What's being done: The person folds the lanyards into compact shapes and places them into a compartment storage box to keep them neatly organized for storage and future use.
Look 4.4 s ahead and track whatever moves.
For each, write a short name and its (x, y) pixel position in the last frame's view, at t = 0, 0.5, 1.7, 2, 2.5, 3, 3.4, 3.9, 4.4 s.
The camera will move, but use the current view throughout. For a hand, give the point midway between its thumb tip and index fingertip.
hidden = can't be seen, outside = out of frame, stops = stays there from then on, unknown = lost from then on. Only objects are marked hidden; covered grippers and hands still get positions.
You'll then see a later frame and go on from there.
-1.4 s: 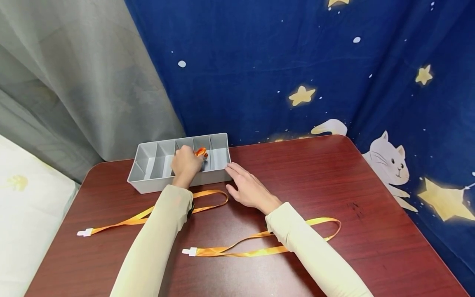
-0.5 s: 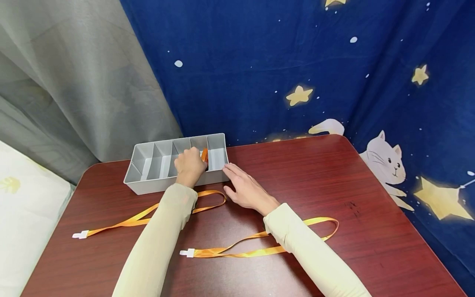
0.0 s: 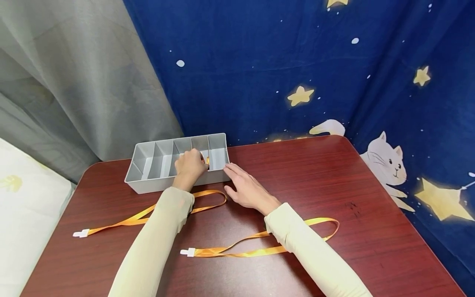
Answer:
left hand: (198, 165) (201, 150) (223, 156) (232, 170) (247, 192) (254, 208) (256, 218) (256, 234) (256, 238)

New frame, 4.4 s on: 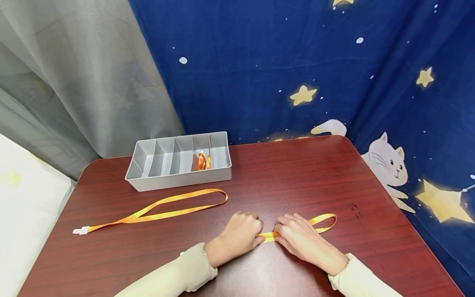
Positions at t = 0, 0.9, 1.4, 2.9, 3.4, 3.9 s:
orange lanyard with white clip: (268, 237) (268, 228) (268, 209) (260, 167) (254, 148) (254, 149)
left hand: (257, 237) (259, 235) (256, 208) (250, 159) (241, 135) (246, 127)
right hand: (273, 239) (271, 230) (268, 212) (262, 196) (257, 204) (247, 198)

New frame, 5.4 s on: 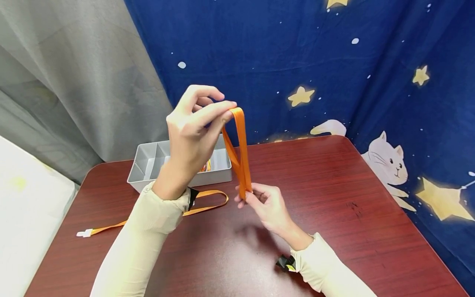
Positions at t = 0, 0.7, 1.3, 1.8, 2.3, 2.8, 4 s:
orange lanyard with white clip: (240, 148) (237, 151) (237, 147) (236, 145) (236, 148) (248, 153) (246, 157)
left hand: (232, 107) (212, 116) (213, 106) (218, 100) (228, 106) (237, 114) (245, 122)
right hand: (235, 194) (258, 193) (253, 194) (246, 192) (244, 183) (251, 161) (235, 162)

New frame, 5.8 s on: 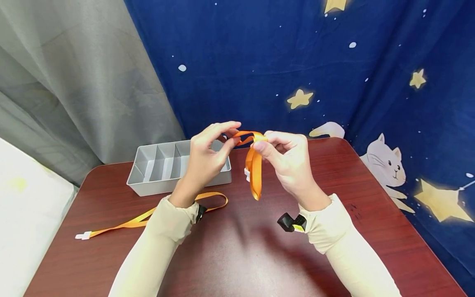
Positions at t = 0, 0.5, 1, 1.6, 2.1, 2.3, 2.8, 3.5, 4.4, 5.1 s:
orange lanyard with white clip: (254, 152) (254, 154) (255, 151) (256, 148) (257, 144) stops
left hand: (235, 131) (238, 148) (244, 154) (246, 158) (255, 167) (256, 167) (254, 164) (252, 165) (254, 168) (249, 163)
right hand: (250, 148) (253, 135) (253, 127) (250, 123) (254, 122) (255, 123) (258, 123) (263, 129) stops

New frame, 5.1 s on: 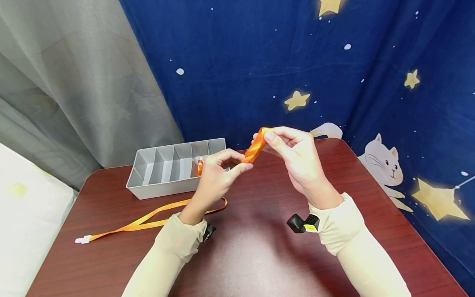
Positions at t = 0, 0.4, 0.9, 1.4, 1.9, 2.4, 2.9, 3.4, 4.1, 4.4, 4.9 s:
orange lanyard with white clip: (256, 146) (254, 156) (258, 173) (255, 174) (252, 169) (261, 176) (263, 178) (263, 172) (260, 165) (257, 166) (257, 168)
left hand: (246, 164) (236, 160) (235, 164) (237, 170) (234, 170) (247, 179) (250, 182) (249, 179) (252, 169) (247, 164) (250, 167)
right hand: (258, 134) (261, 146) (262, 168) (257, 170) (252, 161) (255, 166) (250, 167) (255, 163) (255, 157) (254, 158) (252, 160)

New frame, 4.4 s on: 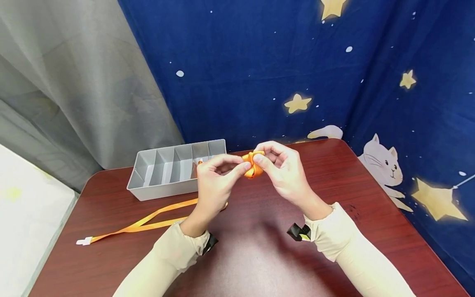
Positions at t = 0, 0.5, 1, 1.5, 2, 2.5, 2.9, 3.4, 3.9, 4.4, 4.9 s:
orange lanyard with white clip: (252, 164) (253, 167) (249, 169) (248, 171) (242, 168) (205, 151) (187, 149) (175, 152) (175, 156) (179, 160) (183, 163)
left hand: (242, 163) (246, 166) (249, 172) (247, 174) (241, 170) (201, 151) (183, 148) (170, 152) (169, 156) (172, 162) (176, 164)
right hand: (249, 156) (248, 159) (247, 163) (244, 165) (242, 160) (251, 158) (235, 169) (222, 177) (219, 178) stops

